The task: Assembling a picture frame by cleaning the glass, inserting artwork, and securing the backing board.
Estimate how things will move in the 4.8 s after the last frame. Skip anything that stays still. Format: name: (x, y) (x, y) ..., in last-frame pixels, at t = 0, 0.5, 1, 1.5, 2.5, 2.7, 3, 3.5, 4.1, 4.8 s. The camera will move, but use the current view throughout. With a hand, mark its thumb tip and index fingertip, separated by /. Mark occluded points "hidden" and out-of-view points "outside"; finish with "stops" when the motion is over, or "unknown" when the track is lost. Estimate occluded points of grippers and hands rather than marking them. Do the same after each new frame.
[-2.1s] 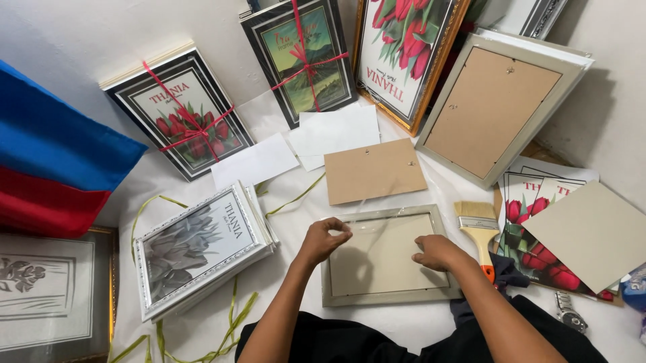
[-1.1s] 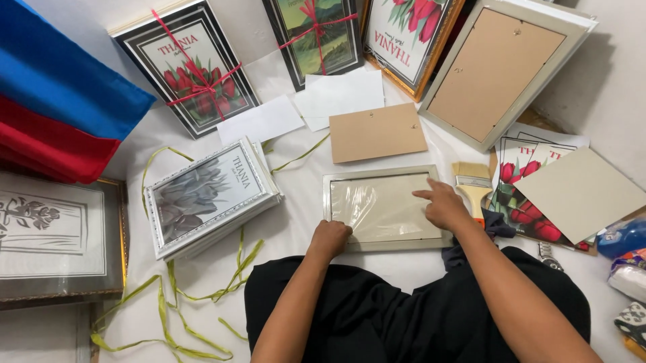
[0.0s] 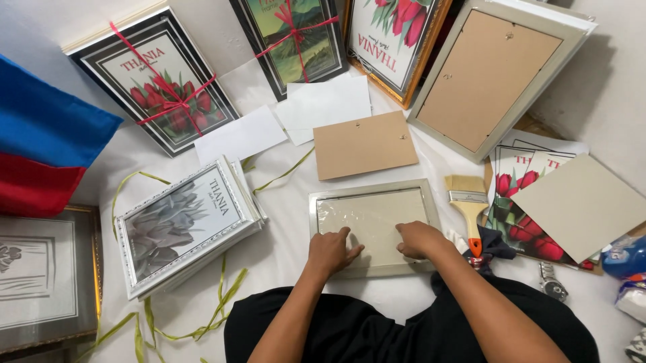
clear plastic sheet: (371, 228) (362, 255) stops
brown backing board: (364, 146) (364, 148) (368, 148) (368, 149) (388, 218) (398, 210) (417, 181) (392, 197) (374, 202) (374, 216)
left hand: (359, 245)/(345, 235) (324, 178)/(312, 183) (337, 167)/(331, 174) (335, 167)/(314, 178) (320, 239)/(327, 233) (327, 235)/(321, 223) (385, 294)/(391, 252) (381, 275)/(379, 268) (383, 282)/(385, 273) (382, 281)/(382, 271)
right hand: (401, 245)/(401, 228) (397, 242)/(398, 229) (398, 241)/(400, 227) (396, 241)/(398, 227) (402, 191)/(410, 174) (421, 187)/(425, 173) (438, 171)/(439, 157) (399, 182)/(394, 171) (382, 194)/(369, 166) (379, 205)/(368, 179)

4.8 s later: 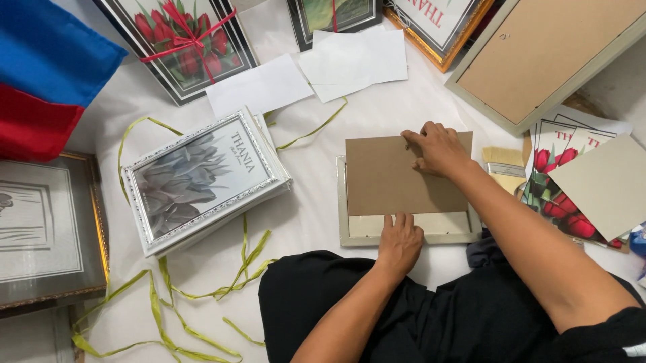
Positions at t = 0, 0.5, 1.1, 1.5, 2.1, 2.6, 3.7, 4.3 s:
brown backing board: (408, 175) (406, 195) (408, 196) (406, 193) stops
left hand: (410, 240)/(410, 230) (407, 237)/(411, 213) (403, 239)/(405, 218) (399, 237)/(404, 219) (383, 211)/(347, 193) (383, 214)/(346, 192) (472, 222)/(425, 187) (420, 198)/(402, 182)
right hand: (415, 164)/(405, 136) (411, 186)/(402, 157) (424, 181)/(416, 153) (483, 195)/(475, 185) (467, 199)/(460, 188) (472, 197)/(463, 192) (468, 191)/(460, 186) (464, 195)/(455, 189)

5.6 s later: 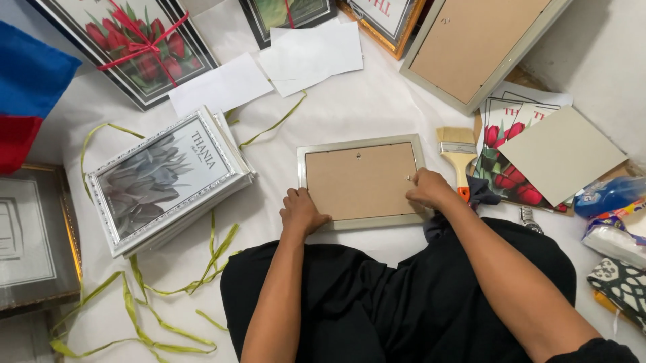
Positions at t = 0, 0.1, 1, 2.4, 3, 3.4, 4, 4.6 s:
paintbrush with orange-tipped handle: (458, 156) (458, 156) (458, 156) (458, 156) (458, 156) (469, 150) (467, 138) (460, 148)
left hand: (329, 218)/(305, 196) (327, 221)/(306, 194) (325, 219)/(298, 179) (336, 184)/(324, 145) (337, 183)/(328, 148) (331, 164)/(308, 141) (338, 226)/(319, 186) (351, 227)/(316, 181)
right hand: (408, 198)/(416, 186) (403, 211)/(410, 201) (400, 216)/(410, 207) (396, 181)/(394, 139) (396, 179)/(394, 141) (428, 152)/(439, 145) (463, 162)/(475, 162) (454, 164)/(459, 167)

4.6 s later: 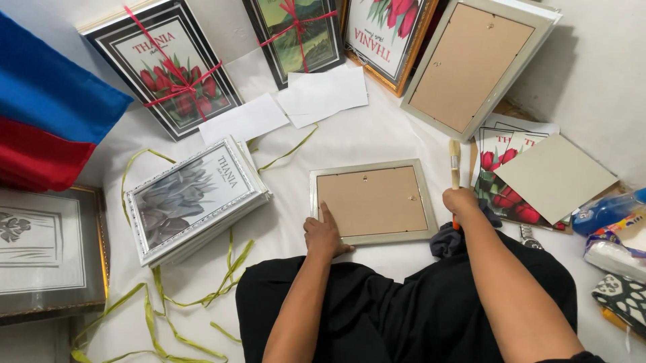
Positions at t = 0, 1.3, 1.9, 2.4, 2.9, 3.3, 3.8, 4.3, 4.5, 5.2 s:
paintbrush with orange-tipped handle: (455, 178) (337, 218) (433, 189) (380, 203) (355, 187) (415, 183) (344, 190) (392, 161) (347, 169) (422, 151)
left hand: (354, 249)/(321, 206) (313, 211)/(305, 223) (307, 206)/(309, 229) (324, 206)/(300, 192) (340, 220)/(302, 194) stops
right hand: (450, 192)/(456, 196) (345, 217)/(341, 211) (435, 176)/(443, 191) (387, 197)/(386, 197) (362, 189)/(359, 178) (421, 177)/(424, 180) (351, 192)/(349, 184) (402, 159)/(398, 155) (355, 168)/(356, 164) (431, 154)/(429, 150)

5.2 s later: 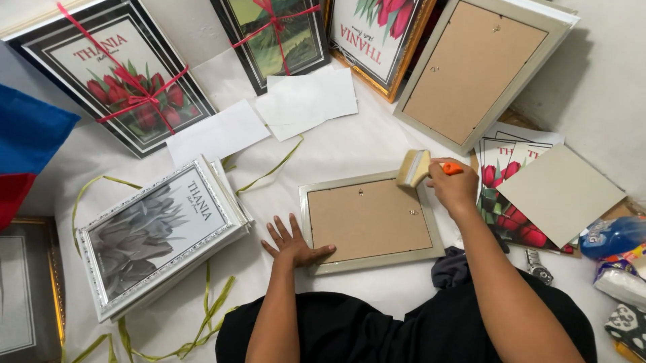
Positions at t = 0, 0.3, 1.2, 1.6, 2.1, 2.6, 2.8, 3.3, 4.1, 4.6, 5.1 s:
paintbrush with orange-tipped handle: (423, 168) (436, 206) (350, 255) (437, 216) (376, 248) (384, 231) (354, 251) (406, 221) (407, 211) (388, 225) (336, 235)
left hand: (334, 246)/(291, 215) (334, 246)/(291, 215) (328, 250)/(292, 216) (318, 259)/(289, 231) (311, 264)/(293, 242) (295, 283)/(291, 232) (305, 287)/(289, 232) (306, 296)/(293, 233) (296, 266)/(299, 226) stops
right hand: (433, 173)/(431, 168) (444, 191)/(449, 202) (359, 254)/(353, 246) (438, 207)/(442, 210) (381, 241)/(380, 237) (391, 224)/(391, 223) (361, 247)/(356, 243) (416, 220)/(411, 213) (415, 214)/(412, 206) (395, 217)/(392, 214) (346, 238)/(342, 229)

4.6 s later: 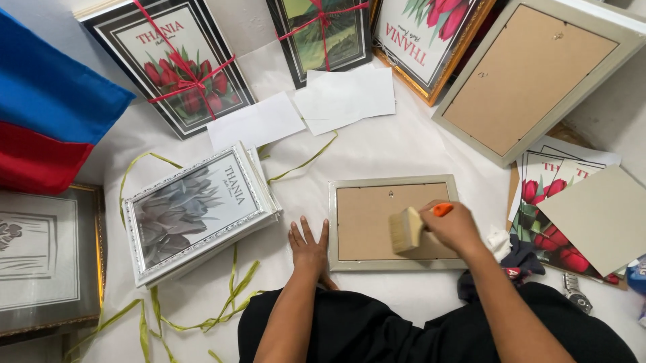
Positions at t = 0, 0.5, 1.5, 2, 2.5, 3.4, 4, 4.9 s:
paintbrush with orange-tipped handle: (416, 225) (364, 230) (371, 202) (409, 175) (413, 183) (360, 216) (482, 234) (489, 185)
left hand: (324, 263)/(328, 218) (322, 260)/(328, 219) (320, 264)/(327, 218) (329, 278)/(327, 219) (331, 284)/(327, 219) (326, 271)/(329, 219) (322, 270)/(327, 220) (330, 276)/(328, 218)
right hand: (424, 218)/(421, 215) (374, 234)/(370, 224) (380, 196)/(380, 193) (416, 167)/(417, 165) (421, 173)/(421, 171) (366, 215)/(366, 213) (491, 226)/(489, 225) (489, 227)/(479, 201)

